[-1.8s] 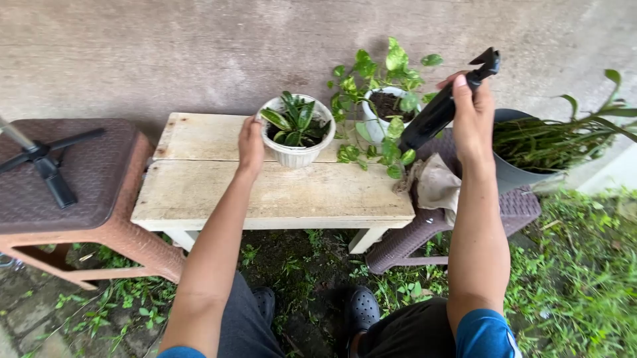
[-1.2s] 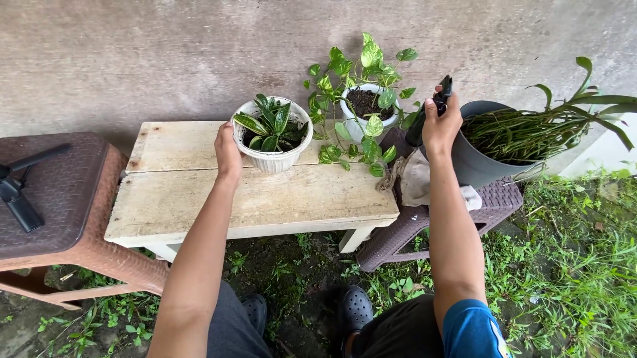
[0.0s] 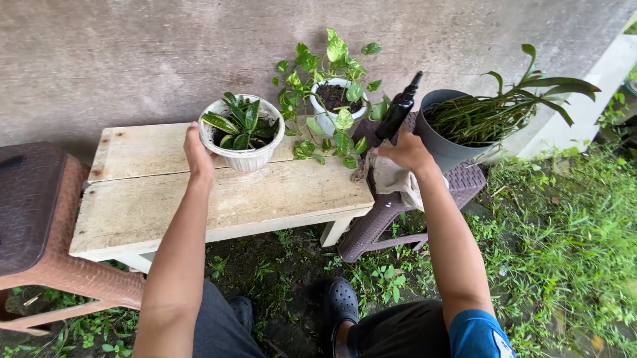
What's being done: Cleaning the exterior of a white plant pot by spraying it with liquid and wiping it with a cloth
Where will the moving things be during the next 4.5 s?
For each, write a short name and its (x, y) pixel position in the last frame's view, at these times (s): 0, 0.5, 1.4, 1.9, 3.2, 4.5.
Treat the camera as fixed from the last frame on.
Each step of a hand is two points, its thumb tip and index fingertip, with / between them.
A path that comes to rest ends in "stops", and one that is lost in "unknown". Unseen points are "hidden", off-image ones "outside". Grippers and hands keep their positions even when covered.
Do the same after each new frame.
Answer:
white ribbed pot with snake plant: (241, 133) (237, 134) (208, 133) stops
beige cloth: (394, 176) (390, 168) (298, 131) (287, 149) (300, 150) (286, 138)
left hand: (196, 121)/(203, 119) (181, 121)/(188, 116) (281, 144)/(276, 127) (265, 127)/(265, 119) (288, 155)/(274, 125) (275, 132)/(260, 127)
right hand: (377, 154)/(400, 133) (385, 173)/(389, 151) (312, 126)/(309, 104) (303, 144)/(294, 134) (318, 117)/(328, 89) (292, 154)/(294, 136)

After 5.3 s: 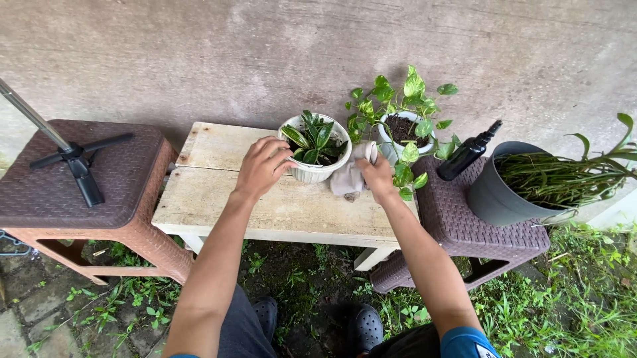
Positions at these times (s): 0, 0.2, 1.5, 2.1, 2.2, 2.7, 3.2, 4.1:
white ribbed pot with snake plant: (315, 147) (312, 142) (308, 136) stops
beige cloth: (353, 171) (349, 163) (344, 153) (336, 169) (342, 165) (339, 161) (332, 172) (334, 167)
left hand: (295, 163)/(291, 155) (298, 164)/(293, 157) (300, 164)/(300, 159) (304, 165)/(304, 160) (299, 166)/(306, 158) (287, 158)/(288, 145) (292, 159)/(292, 148) (286, 151)/(287, 147)
right hand: (357, 161)/(358, 159) (347, 150)/(349, 144) (333, 156)/(332, 147) (334, 171)/(349, 144) (336, 167)/(354, 142) (326, 166)/(324, 166) (328, 173)/(331, 164) (328, 168)/(341, 146)

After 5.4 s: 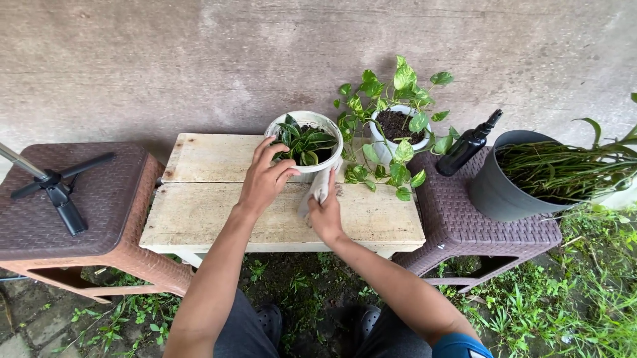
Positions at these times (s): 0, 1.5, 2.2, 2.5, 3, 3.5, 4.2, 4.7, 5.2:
beige cloth: (318, 187) (317, 182) (327, 167) (334, 163) (334, 164) (325, 174) (339, 155) (337, 163) (327, 168)
left hand: (299, 172)/(295, 168) (300, 172)/(297, 165) (305, 171)/(300, 166) (259, 150)/(267, 137) (266, 159)/(269, 152) (279, 165)/(282, 162) (289, 170)/(288, 165) stops
right hand: (311, 203)/(332, 170) (307, 191)/(332, 164) (319, 180)/(339, 153) (328, 169)/(343, 146) (332, 165)/(337, 147) (319, 178)/(320, 167) (340, 163)/(343, 140) (332, 179)/(334, 157) (322, 185)/(320, 169)

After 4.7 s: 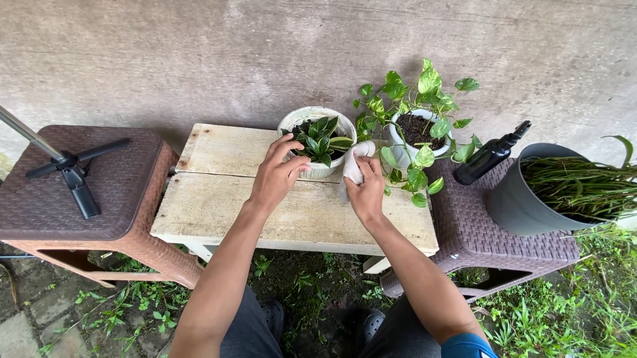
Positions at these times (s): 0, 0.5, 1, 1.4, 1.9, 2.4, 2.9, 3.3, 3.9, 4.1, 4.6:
beige cloth: (356, 163) (346, 168) (358, 160) (346, 166) (346, 170) (327, 186) (346, 165) (330, 179) (352, 158) stops
right hand: (350, 179)/(353, 157) (340, 185)/(339, 168) (354, 170)/(358, 154) (337, 181)/(339, 168) (342, 175)/(364, 147) (317, 201)/(340, 171) (331, 176)/(340, 154) (325, 185)/(347, 159) (351, 164)/(365, 141) stops

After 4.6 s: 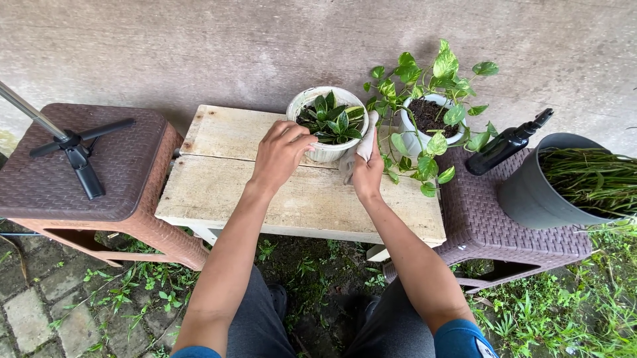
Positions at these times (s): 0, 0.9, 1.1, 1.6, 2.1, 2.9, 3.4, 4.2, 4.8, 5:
beige cloth: (362, 145) (356, 146) (357, 144) (356, 155) (349, 162) (373, 150) (355, 156) (359, 152) (334, 160) (352, 155)
left hand: (308, 146)/(313, 141) (305, 139)/(306, 136) (307, 138)/(311, 136) (328, 150)/(326, 147) (314, 146)/(319, 145) (299, 142)/(304, 133) (300, 141)/(303, 139) (306, 146)/(309, 144) (305, 145)/(309, 143) (300, 142)/(305, 134)
right hand: (361, 151)/(375, 123) (354, 157)/(362, 125) (355, 155)/(363, 124) (353, 157)/(363, 130) (350, 164)/(368, 139) (378, 152)/(381, 135) (344, 169)/(352, 144) (351, 164)/(361, 144) (324, 173)/(322, 158) (337, 166)/(351, 155)

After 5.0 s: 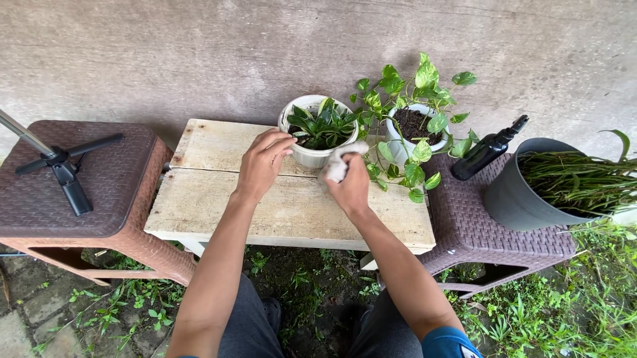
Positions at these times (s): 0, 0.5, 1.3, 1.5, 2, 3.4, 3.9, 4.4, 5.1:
beige cloth: (340, 162) (349, 158) (334, 168) (330, 174) (351, 158) (345, 158) (329, 165) (334, 163) (315, 163)
left hand: (290, 151)/(295, 143) (293, 153)/(302, 149) (306, 158)/(309, 153) (307, 157)/(309, 153) (295, 153)/(300, 150) (300, 158)/(306, 152) (293, 153)/(293, 135) (288, 151)/(289, 143) (293, 152)/(294, 148)
right hand: (327, 174)/(340, 163) (337, 166)/(352, 143) (328, 170)/(339, 148) (328, 183)/(336, 161) (352, 156)/(353, 149) (344, 180)/(350, 149) (327, 186)/(322, 160) (332, 182)/(326, 158) (314, 184)/(305, 159)

